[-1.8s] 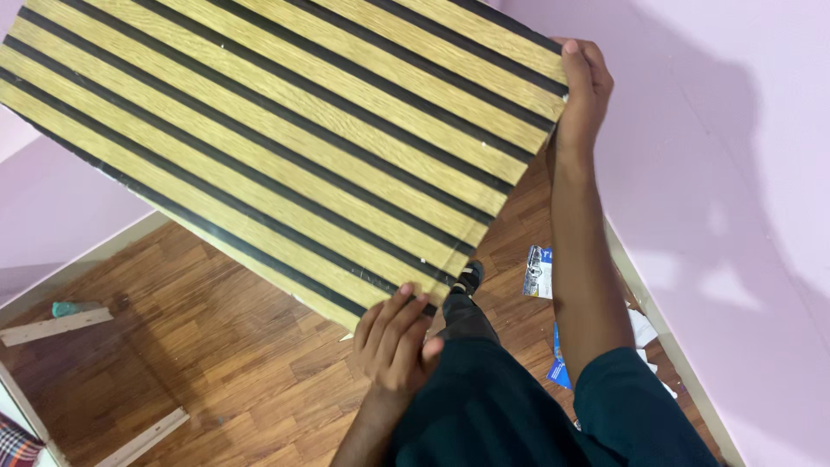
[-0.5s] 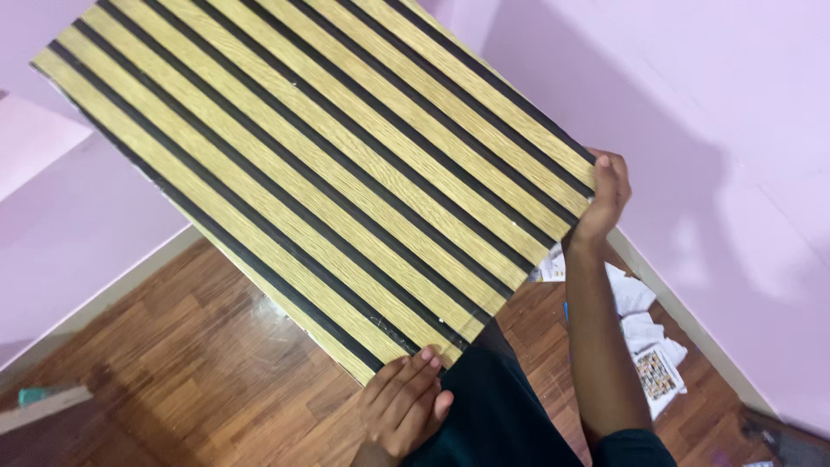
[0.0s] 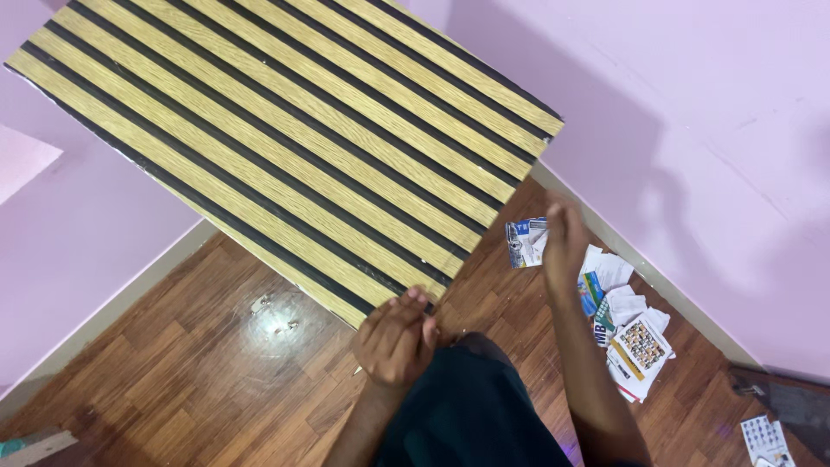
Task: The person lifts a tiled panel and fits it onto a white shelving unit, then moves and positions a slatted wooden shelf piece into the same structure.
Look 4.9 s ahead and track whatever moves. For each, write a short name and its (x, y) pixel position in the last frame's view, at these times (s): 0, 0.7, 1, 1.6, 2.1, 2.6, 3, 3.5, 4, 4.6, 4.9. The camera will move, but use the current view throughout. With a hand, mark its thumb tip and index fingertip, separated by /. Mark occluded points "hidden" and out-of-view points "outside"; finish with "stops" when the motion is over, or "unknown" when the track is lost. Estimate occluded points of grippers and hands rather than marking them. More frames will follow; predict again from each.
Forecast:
shelving unit with yellow wood and black stripes: (298, 123) (337, 150) (337, 150) (337, 150) (337, 150) (337, 150) outside outside outside outside outside
left hand: (431, 309)/(425, 308) (431, 306)/(426, 300) (417, 367)/(411, 332) (128, 409)/(145, 401) (162, 190)/(175, 188) outside outside outside outside outside outside
right hand: (553, 209)/(546, 201) (513, 412)/(511, 406) (488, 403)/(486, 397) (258, 357)/(263, 351) (280, 221)/(281, 212) outside outside outside outside outside outside

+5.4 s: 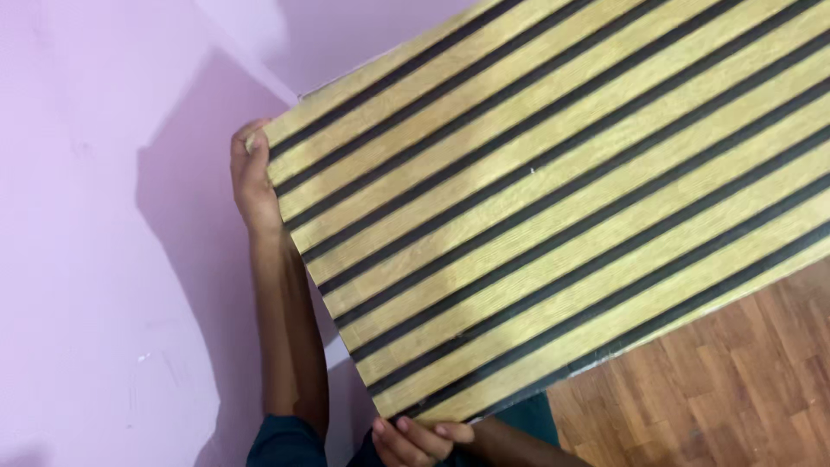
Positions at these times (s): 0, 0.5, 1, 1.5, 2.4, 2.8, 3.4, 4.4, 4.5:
shelving unit with yellow wood and black stripes: (571, 188) (715, 396) (766, 454) outside outside outside outside outside outside
left hand: (259, 131)/(266, 119) (379, 282)/(380, 259) (444, 339)/(450, 316) outside outside outside outside outside outside
right hand: (373, 442)/(376, 431) outside outside outside outside outside outside outside outside

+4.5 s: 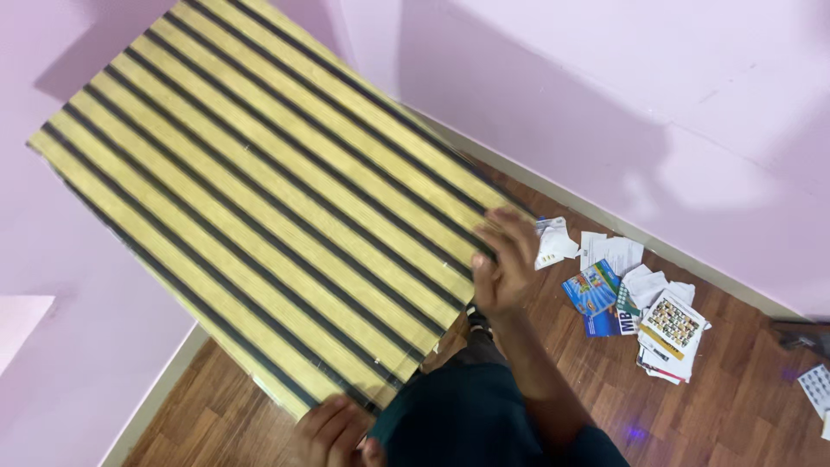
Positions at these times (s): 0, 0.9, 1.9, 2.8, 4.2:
shelving unit with yellow wood and black stripes: (279, 195) (269, 191) (316, 159) (375, 132) (375, 132)
left hand: (368, 436)/(361, 425) (363, 408)/(358, 401) (480, 244)/(473, 251) (414, 403)/(399, 385) (100, 278)/(101, 265)
right hand: (483, 250)/(481, 226) (474, 184)/(462, 172) (511, 85)/(489, 87) (450, 300)/(448, 296) (64, 228)/(70, 210)

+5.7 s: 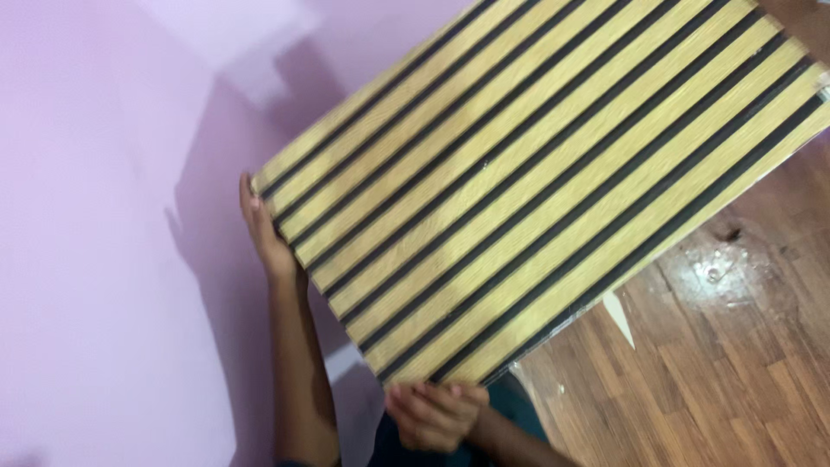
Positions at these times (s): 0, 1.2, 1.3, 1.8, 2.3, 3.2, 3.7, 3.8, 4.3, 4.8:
shelving unit with yellow wood and black stripes: (525, 175) (448, 156) (446, 155) (437, 135) (462, 135) (462, 135) (462, 135) (462, 135) (462, 135) (460, 153)
left hand: (260, 193)/(264, 169) (227, 66)/(229, 49) (228, 64)/(231, 47) (244, 84)/(236, 61) (383, 234)/(368, 206) (472, 219)/(467, 238) (663, 160)/(653, 182) (756, 145)/(743, 161) outside/(801, 125) (805, 155)/(768, 164)
right hand: (405, 426)/(390, 401) (288, 307)/(276, 289) (291, 307)/(279, 291) (410, 351)/(407, 337) (628, 372)/(628, 366) (782, 165)/(809, 154) (780, 192)/(796, 176) (800, 208)/(809, 188) outside outside

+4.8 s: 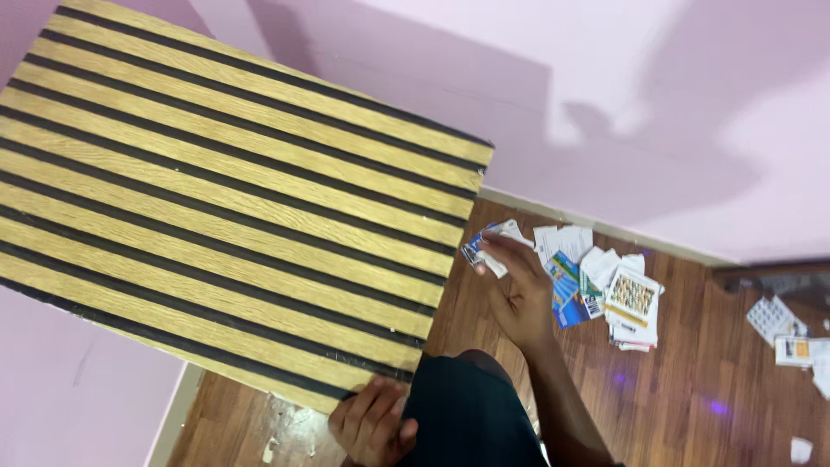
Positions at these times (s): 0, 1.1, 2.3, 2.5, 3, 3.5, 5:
shelving unit with yellow wood and black stripes: (233, 208) (214, 252) (251, 167) (261, 154) (305, 145) (305, 145) (281, 90)
left hand: (411, 421)/(398, 406) (379, 427)/(374, 423) (454, 266)/(442, 255) (456, 256)/(441, 249) (400, 405)/(380, 395) outside (91, 33)/(111, 20)
right hand: (477, 268)/(480, 246) (455, 188)/(434, 182) (442, 64)/(424, 72) (440, 75)/(427, 69) (445, 289)/(442, 299) (295, 380)/(299, 391) (6, 158)/(3, 151)

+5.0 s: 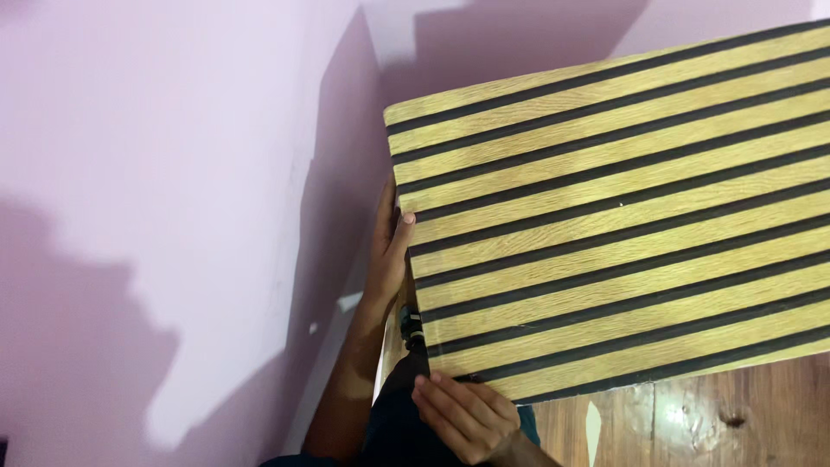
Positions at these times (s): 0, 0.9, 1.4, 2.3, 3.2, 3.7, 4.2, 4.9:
shelving unit with yellow wood and black stripes: (629, 221) (642, 213) (672, 205) (720, 241) (664, 265) (662, 250) (685, 230) (752, 230)
left hand: (414, 213)/(396, 176) (402, 157)/(402, 110) (399, 98)/(405, 60) (478, 247)/(462, 200) (494, 318)/(485, 273) (497, 324)/(477, 276) (623, 415)/(579, 396) outside
right hand: (421, 395)/(417, 389) (381, 363)/(378, 350) (365, 320)/(352, 286) (630, 442)/(652, 428) (747, 414)/outside (752, 420)/outside outside outside

